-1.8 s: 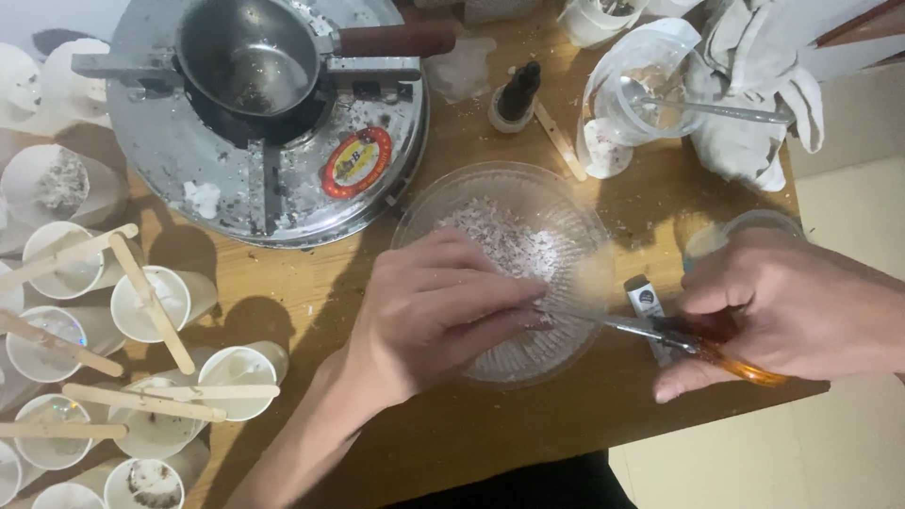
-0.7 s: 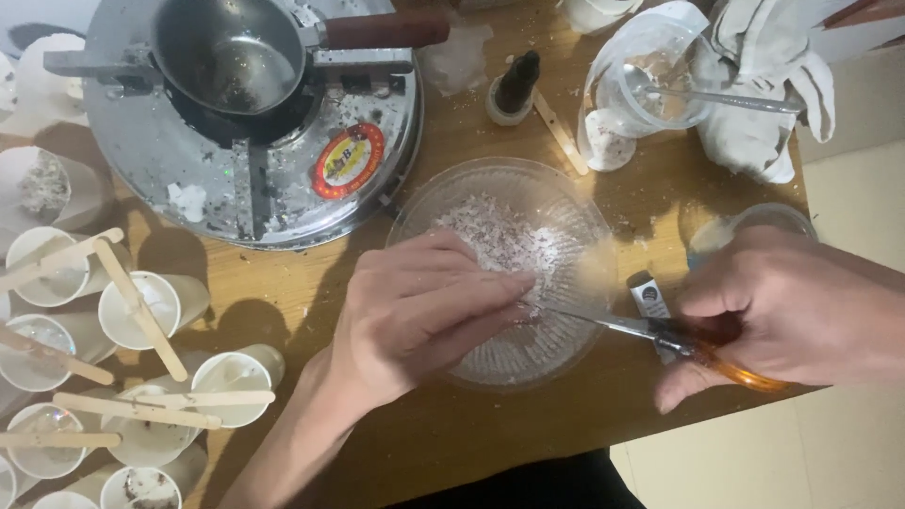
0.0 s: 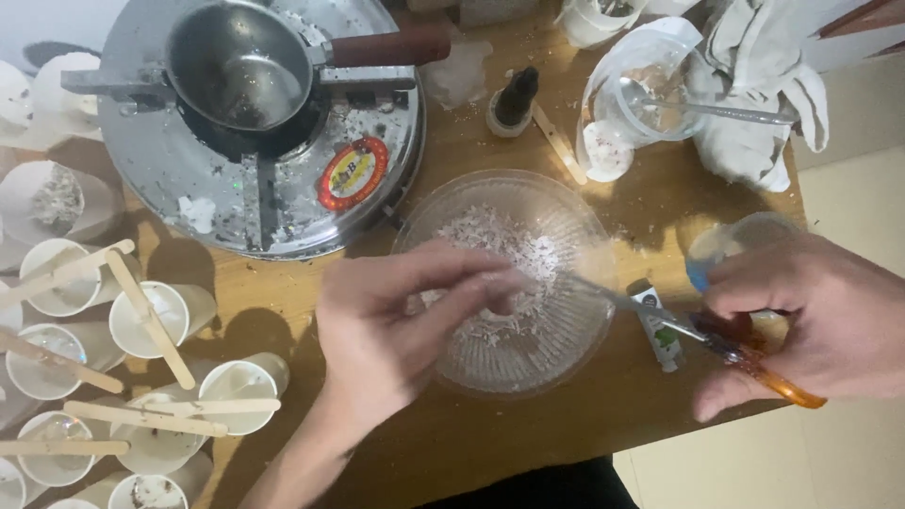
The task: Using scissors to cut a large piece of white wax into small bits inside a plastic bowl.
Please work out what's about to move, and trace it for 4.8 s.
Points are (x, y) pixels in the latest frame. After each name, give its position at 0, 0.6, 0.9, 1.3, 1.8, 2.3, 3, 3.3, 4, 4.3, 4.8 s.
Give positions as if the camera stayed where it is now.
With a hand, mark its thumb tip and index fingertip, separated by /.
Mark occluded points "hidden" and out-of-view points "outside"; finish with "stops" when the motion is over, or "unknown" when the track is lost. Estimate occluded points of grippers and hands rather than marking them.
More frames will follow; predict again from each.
orange-handled scissors: (684, 325) (653, 307) (663, 294) (661, 291) (654, 288) (651, 287) (648, 291) (651, 291) (663, 300) (661, 296) (670, 291)
crumbly white wax piece: (515, 294) (534, 263) (532, 268) (531, 278) (534, 278) (546, 276) (537, 271) (543, 270) (526, 261) (521, 267) (524, 269)
left hand: (503, 281)/(514, 271) (501, 237)/(544, 267) (500, 252)/(543, 262) (507, 260)/(526, 307) (516, 259)/(526, 315) (538, 273)/(560, 262) (535, 261)/(548, 247) (534, 259)/(550, 248) (486, 246)/(522, 264) (488, 246)/(521, 276) (503, 246)/(549, 265)
right hand: (699, 426)/(763, 348) (623, 342)/(728, 326) (692, 290)/(765, 303) (702, 284)/(781, 310) (687, 286)/(761, 287) (705, 261)/(766, 297) (718, 260)/(774, 318) (706, 266)/(768, 317) (657, 342)/(749, 332) (692, 298)/(764, 323) (736, 287)/(822, 335)

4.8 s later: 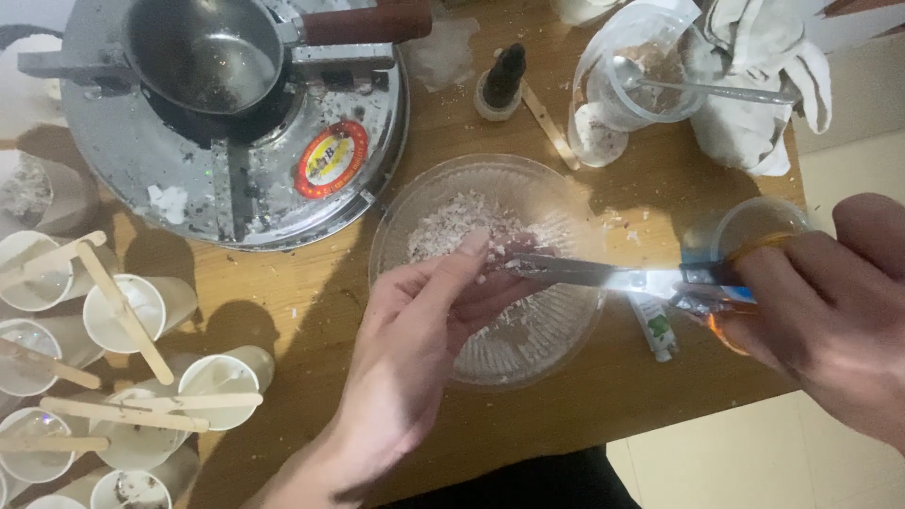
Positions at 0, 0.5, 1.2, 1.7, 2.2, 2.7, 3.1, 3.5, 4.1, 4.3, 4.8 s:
orange-handled scissors: (658, 283) (664, 284) (680, 287) (661, 287) (658, 280) (658, 281) (656, 282) (661, 283) (645, 287) (643, 286) (651, 285)
left hand: (478, 238)/(528, 257) (481, 240)/(528, 264) (481, 241)/(512, 290) (497, 243)/(548, 260) (493, 234)/(532, 289) (511, 242)/(564, 255) (513, 240)/(557, 257) (472, 223)/(531, 243) (479, 224)/(550, 238) (480, 225)/(551, 239) (476, 222)/(533, 247)
right hand: (725, 279)/(814, 328) (749, 263)/(836, 326) (738, 298)/(802, 313) (723, 283)/(810, 333) (715, 294)/(790, 320) (710, 297)/(804, 314) (718, 283)/(817, 316) (671, 315)/(790, 320) (698, 286)/(793, 324) (703, 281)/(789, 326) (679, 297)/(814, 327)

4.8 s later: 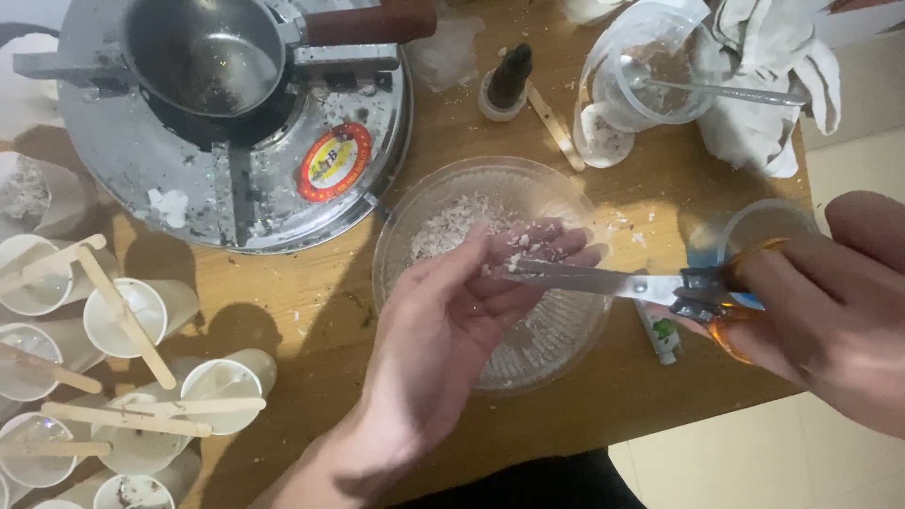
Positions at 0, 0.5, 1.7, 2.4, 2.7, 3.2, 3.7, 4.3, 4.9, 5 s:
orange-handled scissors: (659, 288) (639, 299) (651, 294) (654, 291) (653, 288) (644, 290) (640, 310) (654, 291) stops
crumbly white wax piece: (512, 263) (500, 262) (511, 257) (515, 251) (509, 245) (502, 234) (489, 233) (499, 233) stops
left hand: (483, 226)/(541, 252) (477, 222)/(558, 227) (489, 215)/(543, 261) (495, 224)/(569, 205) (483, 221)/(557, 194) (476, 217)/(544, 181) (457, 221)/(528, 194) (459, 232)/(535, 199) (470, 230)/(535, 201) (470, 229)/(537, 201)
right hand: (688, 301)/(825, 332) (648, 357)/(732, 330) (646, 364)/(784, 320) (664, 371)/(780, 313) (652, 382)/(765, 323) (646, 387)/(782, 334) (649, 401)/(721, 347) (639, 371)/(774, 331) (650, 347)/(701, 317) (655, 352)/(719, 317)

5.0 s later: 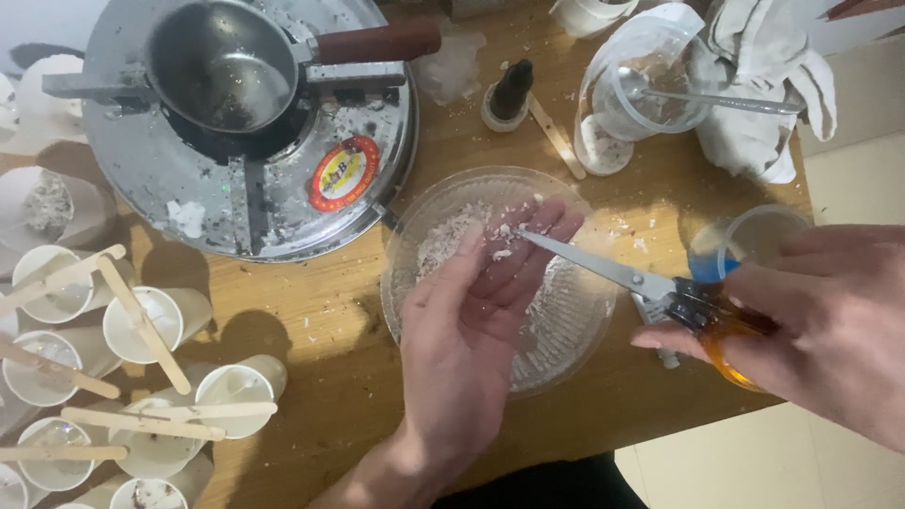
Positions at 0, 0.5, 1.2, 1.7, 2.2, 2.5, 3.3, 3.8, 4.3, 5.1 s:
orange-handled scissors: (656, 288) (657, 287) (655, 280) (649, 293) (641, 295) (640, 293) (650, 308) (648, 302) (648, 320) (617, 366)
crumbly white wax piece: (506, 235) (507, 241) (506, 243) (505, 260) (501, 267) (504, 262) (514, 294) (513, 284) hidden hidden
left hand: (474, 236)/(538, 208) (478, 237)/(542, 212) (493, 234)/(545, 239) (481, 234)/(551, 215) (485, 230)/(552, 209) (486, 233)/(554, 215) (455, 257)/(546, 239) (435, 251)/(566, 223) (493, 322)/(553, 247) (584, 318)/(587, 298)
right hand: (656, 355)/(717, 319) (639, 348)/(798, 330) (667, 340)/(718, 302) (650, 347)/(720, 321) (640, 333)/(752, 340) (659, 304)/(740, 303) (625, 341)/(760, 337) (630, 330)/(766, 335) (631, 362)/(713, 356) (673, 375)/(691, 401)

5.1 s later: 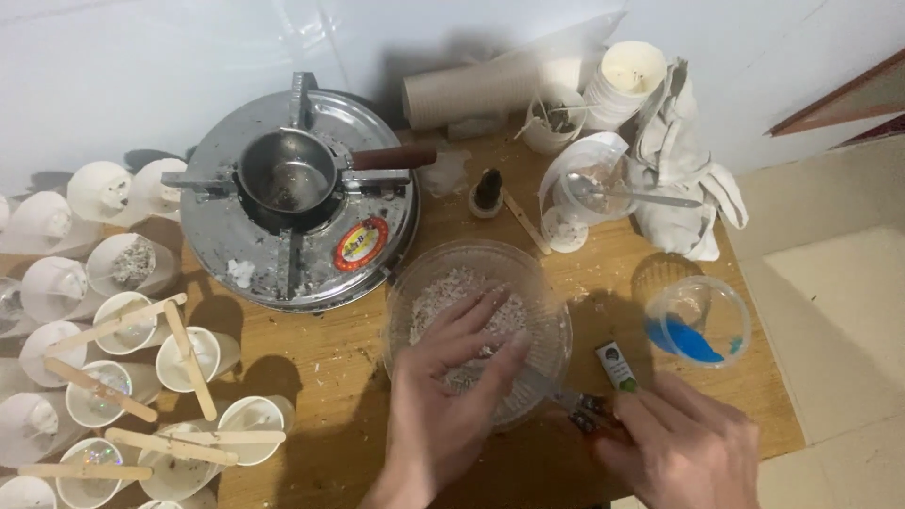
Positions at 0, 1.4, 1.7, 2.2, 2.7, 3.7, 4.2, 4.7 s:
orange-handled scissors: (573, 403) (517, 422) (560, 393) (566, 390) (564, 383) (523, 444) (556, 393) (539, 411)
left hand: (524, 341)/(530, 330) (380, 315)/(503, 295) (370, 320)/(499, 301) (353, 318)/(473, 279) (366, 371)/(438, 273) (302, 365)/(400, 251) (289, 400)/(385, 261) (311, 359)/(425, 254)
right hand: (619, 410)/(633, 431) (492, 461)/(576, 470) (528, 427)/(583, 453) (531, 424)/(589, 452) (531, 425)/(559, 435) (500, 489)/(582, 482) (524, 431)/(602, 452) (511, 451)/(594, 460)

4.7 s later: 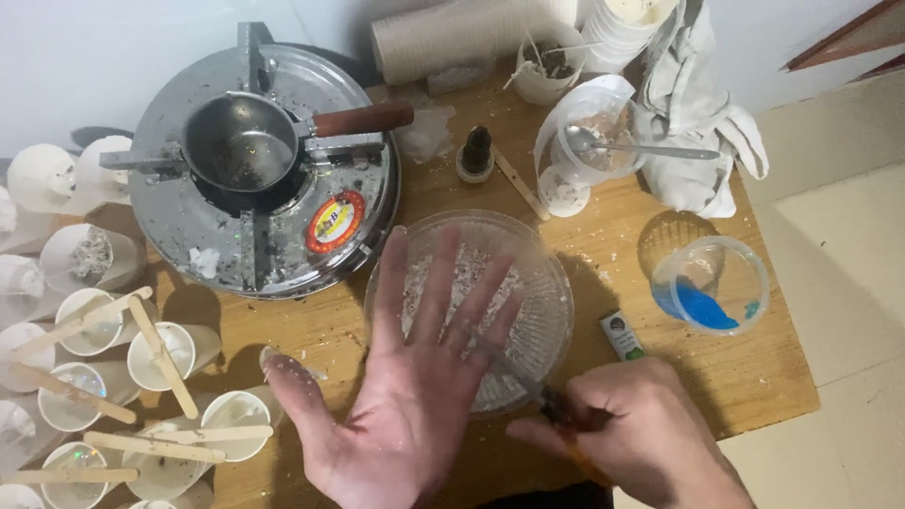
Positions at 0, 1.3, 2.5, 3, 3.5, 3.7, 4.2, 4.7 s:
orange-handled scissors: (540, 392) (548, 385) (583, 407) (582, 370) (592, 368) (592, 360) (579, 378) (601, 377)
left hand: (270, 370)/(398, 236) (315, 337)/(468, 246) (475, 327)/(509, 382) (469, 326)/outside (480, 357)/(457, 482) (483, 383)/(425, 432) (515, 354)/(578, 375) (478, 328)/(562, 360)
right hand: (512, 435)/(600, 442) (520, 428)/(593, 427) (569, 465)/(648, 450) (566, 419)/(656, 416) (586, 413)/(636, 411) (601, 387)/(675, 396) (596, 412)/(648, 387) (615, 414)/(694, 401)

